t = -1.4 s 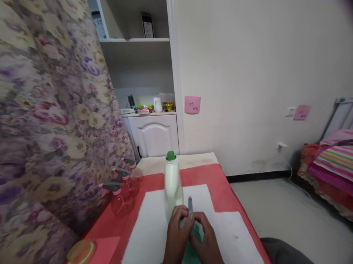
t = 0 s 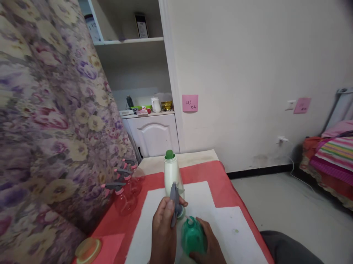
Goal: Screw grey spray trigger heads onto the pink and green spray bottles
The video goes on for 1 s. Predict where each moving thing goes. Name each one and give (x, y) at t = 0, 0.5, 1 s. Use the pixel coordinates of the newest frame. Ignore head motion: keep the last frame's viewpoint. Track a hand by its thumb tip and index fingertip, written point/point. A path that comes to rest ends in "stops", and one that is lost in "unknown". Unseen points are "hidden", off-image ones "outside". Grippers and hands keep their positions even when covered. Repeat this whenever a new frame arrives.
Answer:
grey spray trigger head: (175, 203) (177, 206) (184, 226)
left hand: (170, 200)/(178, 203) (176, 208)/(184, 211) (186, 240)/(182, 235)

